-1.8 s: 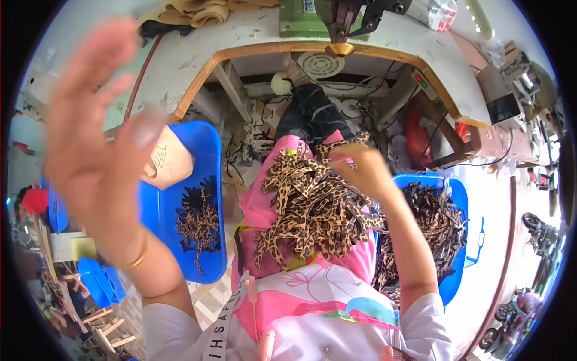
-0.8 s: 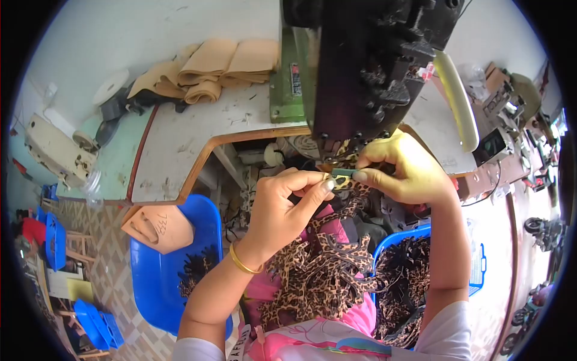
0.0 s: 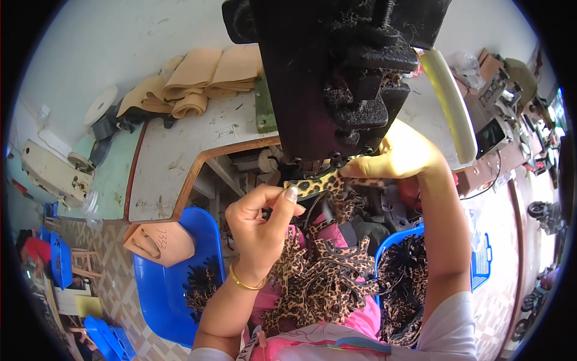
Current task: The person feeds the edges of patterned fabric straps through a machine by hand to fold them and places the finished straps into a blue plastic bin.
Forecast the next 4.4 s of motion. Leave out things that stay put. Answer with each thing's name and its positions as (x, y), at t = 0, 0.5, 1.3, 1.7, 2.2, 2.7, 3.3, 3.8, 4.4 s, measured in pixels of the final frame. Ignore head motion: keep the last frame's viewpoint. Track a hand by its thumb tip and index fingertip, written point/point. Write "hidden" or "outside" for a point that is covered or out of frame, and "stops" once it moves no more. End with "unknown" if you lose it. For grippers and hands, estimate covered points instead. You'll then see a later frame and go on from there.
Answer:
leopard-print fabric strap: (337, 187) (321, 184) (273, 189) (258, 197) (323, 221) (343, 194) (316, 189) (303, 196) (320, 195)
left hand: (291, 192)/(294, 200) (299, 191)/(299, 196) (223, 181)/(223, 197) (210, 183)/(209, 193) (311, 218)/(311, 215) (325, 192)/(326, 204) (291, 192)/(295, 201) (272, 194)/(277, 201) (310, 195)/(308, 197)
right hand: (345, 168)/(342, 157) (355, 163)/(365, 142) (335, 170)/(340, 179) (317, 190)/(334, 164) (332, 240)/(327, 210) (367, 186)/(356, 198) (337, 178)/(330, 168) (316, 195)/(325, 168) (326, 194)/(335, 160)

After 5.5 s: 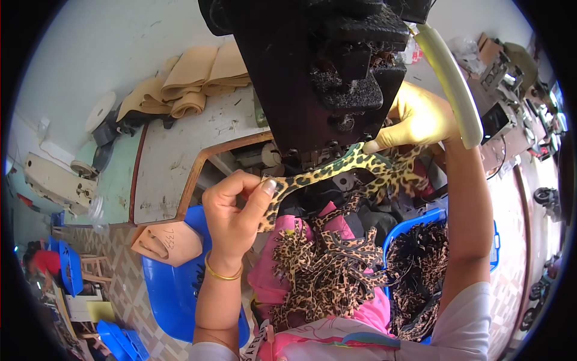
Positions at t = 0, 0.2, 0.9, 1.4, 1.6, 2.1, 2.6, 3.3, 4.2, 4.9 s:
leopard-print fabric strap: (335, 168) (307, 177) (304, 183) (326, 198) (331, 190) (336, 183) (329, 184) (320, 181) (196, 261) hidden
left hand: (270, 182)/(264, 197) (246, 181)/(241, 195) (297, 190)/(302, 206) (314, 204)/(309, 201) (318, 194)/(319, 198) (310, 183)/(318, 186) (313, 194)/(319, 188) (302, 187)/(302, 189) (192, 271)/(191, 278) (213, 260)/(212, 256)
right hand: (370, 151)/(376, 143) (350, 157)/(375, 148) (335, 179)/(348, 162) (349, 207)/(350, 200) (342, 218)/(341, 199) (330, 220)/(326, 193) (347, 162)/(348, 151) (346, 154)/(342, 159) outside (325, 269)/(324, 259)

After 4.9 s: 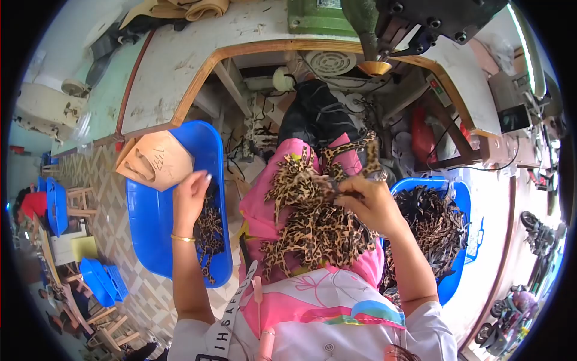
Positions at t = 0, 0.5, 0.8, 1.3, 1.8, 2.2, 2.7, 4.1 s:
leopard-print fabric strap: (353, 179) (398, 109) (412, 89) (399, 82) (383, 74) (359, 68) (316, 58) (399, 82)
left hand: (206, 178)/(205, 174) (376, 98)/(368, 104) (385, 90)/(381, 104) (352, 78)/(357, 90) (354, 74)/(353, 81) (293, 61)/(292, 76) (232, 34)/(231, 49) (370, 78)/(366, 94)
right hand: (341, 202)/(343, 189) (423, 90)/(416, 87) (421, 60)/(421, 69) (409, 61)/(403, 51) (423, 75)/(433, 51) (427, 61)/(438, 71) (396, 76)/(394, 66) (421, 78)/(407, 70)

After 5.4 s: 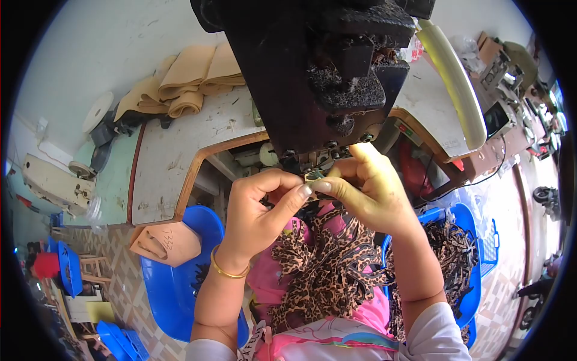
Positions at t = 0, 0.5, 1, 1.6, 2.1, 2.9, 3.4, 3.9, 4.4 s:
leopard-print fabric strap: (316, 183) (334, 178) (328, 171) (311, 179) (314, 177) (302, 191) (337, 192) (341, 184) (329, 182)
left hand: (306, 188)/(304, 190) (315, 184)/(314, 196) (274, 184)/(270, 199) (314, 194)/(314, 209) (310, 190)/(312, 202) (295, 208)/(286, 215) (308, 198)/(310, 199) (317, 184)/(320, 187) (304, 193)/(308, 184)
right hand: (319, 186)/(329, 148) (344, 152)/(352, 137) (370, 166)/(367, 156) (335, 173)/(365, 157) (343, 183)/(348, 162) (329, 197)/(336, 182) (347, 227)/(341, 202) (341, 220)/(334, 193) (347, 187)/(369, 162)

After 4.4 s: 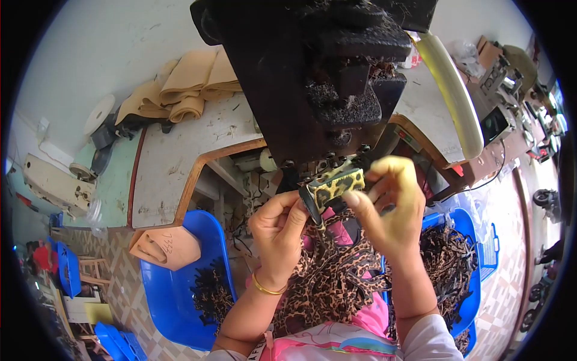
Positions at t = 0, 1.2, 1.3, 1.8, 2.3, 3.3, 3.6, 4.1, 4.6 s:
leopard-print fabric strap: (328, 190) (311, 189) (301, 191) (200, 260) (216, 306) hidden hidden hidden hidden
leopard-print fabric strap: hidden hidden hidden hidden hidden (331, 241) (349, 195) (329, 187) (308, 188)
left hand: (304, 200)/(307, 191) (287, 195)/(286, 195) (279, 195)/(278, 198) (178, 243)/(184, 241) (229, 329)/(222, 326) (310, 235)/(308, 233) (320, 196)/(321, 203) (289, 192)/(295, 201) (292, 187)/(290, 188)
right hand: (346, 195)/(368, 170) (344, 177)/(341, 187) (334, 181)/(334, 192) (324, 222)/(335, 226) (305, 291)/(303, 280) (351, 242)/(352, 226) (353, 178)/(358, 175) (344, 168)/(342, 156) (352, 168)/(364, 142)

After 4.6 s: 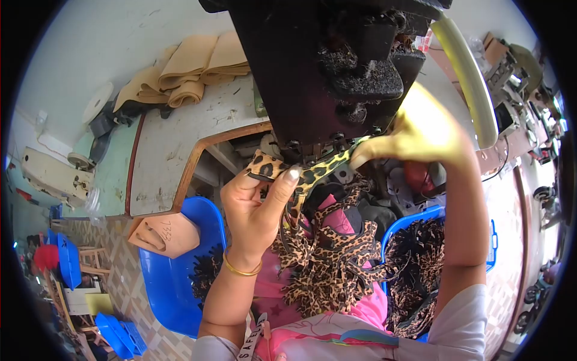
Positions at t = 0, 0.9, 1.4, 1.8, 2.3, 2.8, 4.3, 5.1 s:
leopard-print fabric strap: (312, 173) (256, 170) (325, 215) (333, 205) (350, 173) (334, 174) (321, 181) (336, 170)
left hand: (295, 172)/(294, 173) (196, 150)/(197, 156) (317, 232)/(317, 208) (322, 209)/(323, 209) (328, 173)/(329, 187) (306, 173)/(311, 188) (307, 180)/(303, 184) (315, 176)/(315, 190)
right hand: (359, 154)/(372, 127) (330, 170)/(332, 170) (337, 219)/(364, 167) (348, 215)/(339, 218) (375, 166)/(366, 182) (357, 167)/(348, 162) (329, 177)/(340, 139) (362, 144)/(370, 131)

